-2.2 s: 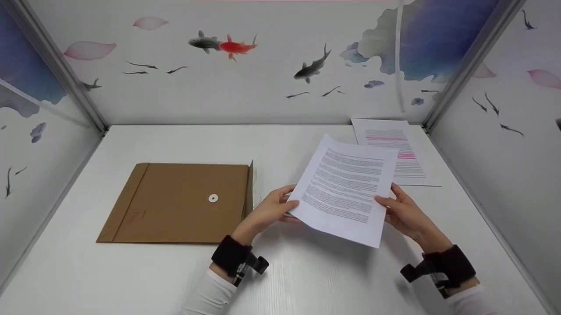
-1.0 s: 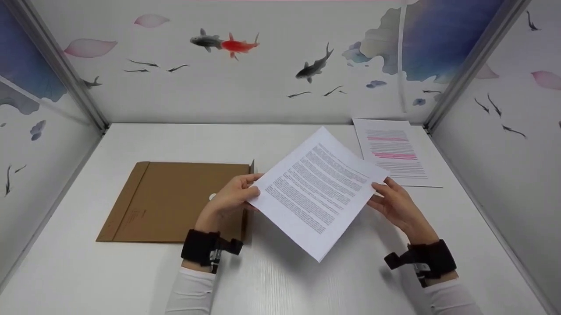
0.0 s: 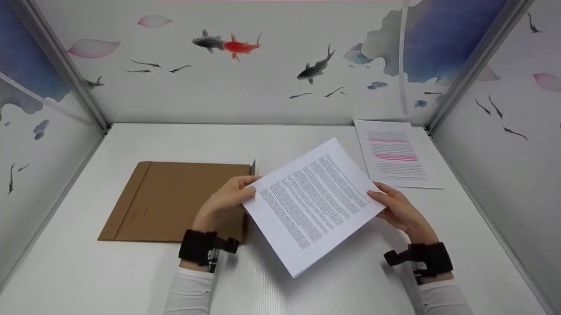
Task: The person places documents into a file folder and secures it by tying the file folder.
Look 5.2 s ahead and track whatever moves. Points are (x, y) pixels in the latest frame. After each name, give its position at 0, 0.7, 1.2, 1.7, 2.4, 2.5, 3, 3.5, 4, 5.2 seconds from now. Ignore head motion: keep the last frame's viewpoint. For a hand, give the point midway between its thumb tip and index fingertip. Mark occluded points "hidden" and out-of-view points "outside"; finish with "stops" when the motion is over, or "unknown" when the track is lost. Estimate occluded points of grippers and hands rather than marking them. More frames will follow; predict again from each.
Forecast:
plain printed paper stack: (314, 202) (315, 205) (318, 192) (323, 179) (321, 179) (321, 179) (316, 181) (315, 189) stops
left hand: (268, 187) (269, 190) (266, 178) (281, 181) (288, 185) (287, 184) (281, 183) (277, 187) (277, 190) (261, 191)
right hand: (368, 189) (368, 189) (373, 184) (378, 180) (376, 180) (375, 180) (369, 183) (367, 187) (363, 189) (358, 192)

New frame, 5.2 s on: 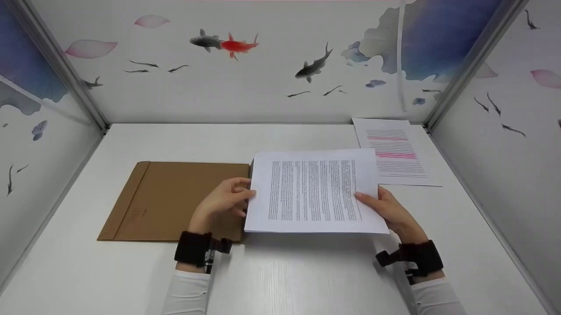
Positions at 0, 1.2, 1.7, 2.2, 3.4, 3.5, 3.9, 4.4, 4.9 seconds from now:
plain printed paper stack: (315, 191) (310, 193) (304, 194) (301, 197) (293, 197) (289, 196) (278, 196) (264, 196) (253, 197)
left hand: (259, 189) (250, 204) (245, 205) (244, 201) stops
right hand: (356, 190) (349, 189) (344, 193) (342, 195) (332, 196) (329, 195) (319, 192) (306, 192) (293, 192)

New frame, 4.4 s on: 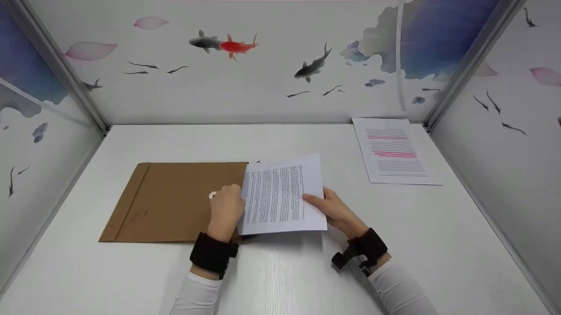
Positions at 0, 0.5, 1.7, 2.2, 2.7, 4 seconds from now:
right hand: (306, 191) (293, 192) (274, 191) (271, 191) (273, 191) (278, 198)

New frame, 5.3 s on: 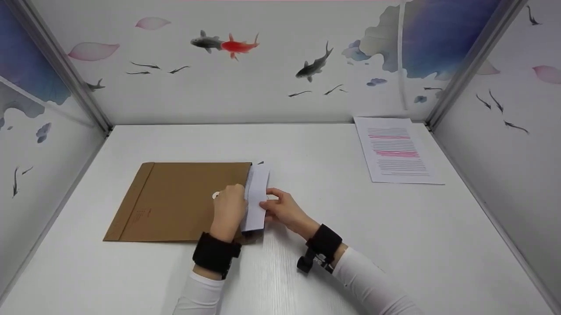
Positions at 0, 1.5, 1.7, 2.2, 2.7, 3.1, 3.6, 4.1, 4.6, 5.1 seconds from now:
plain printed paper stack: (256, 197) (250, 197) (249, 196) (247, 194) (246, 191) (246, 190) hidden hidden hidden hidden
right hand: (265, 201) (253, 206) (251, 205) (246, 202) (244, 202) (241, 204) (241, 203) (244, 205) (254, 211) (265, 214)

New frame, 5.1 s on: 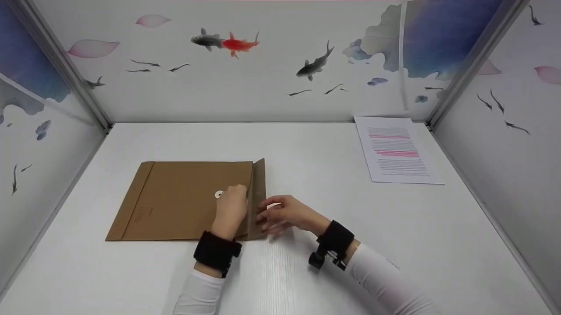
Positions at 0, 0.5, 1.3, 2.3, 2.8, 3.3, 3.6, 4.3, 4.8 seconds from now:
pink-highlighted paper stack: (396, 149) (396, 149) (396, 149) (396, 149) (394, 151) (385, 157) (380, 161) (366, 170) (353, 177)
left hand: (248, 199) (252, 201) (257, 205) (279, 205) (286, 213) (289, 213) (290, 214) (297, 215) (302, 216)
right hand: (265, 213) (274, 212) (343, 184) (412, 178) (411, 182) (405, 189) (399, 195) (385, 208) (373, 216)

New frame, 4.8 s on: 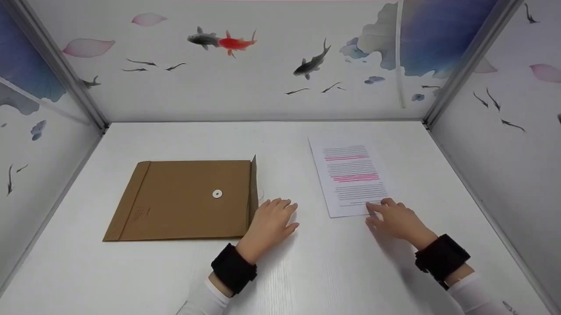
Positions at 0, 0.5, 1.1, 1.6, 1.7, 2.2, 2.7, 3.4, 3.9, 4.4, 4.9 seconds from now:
pink-highlighted paper stack: (351, 175) (338, 182) (330, 187) stops
left hand: (300, 215) (304, 218) (306, 222) (304, 228) stops
right hand: (370, 214) (357, 225) (346, 234) (342, 237) (342, 237) (347, 232) (360, 207) (368, 184) (371, 180) (371, 179) (362, 187)

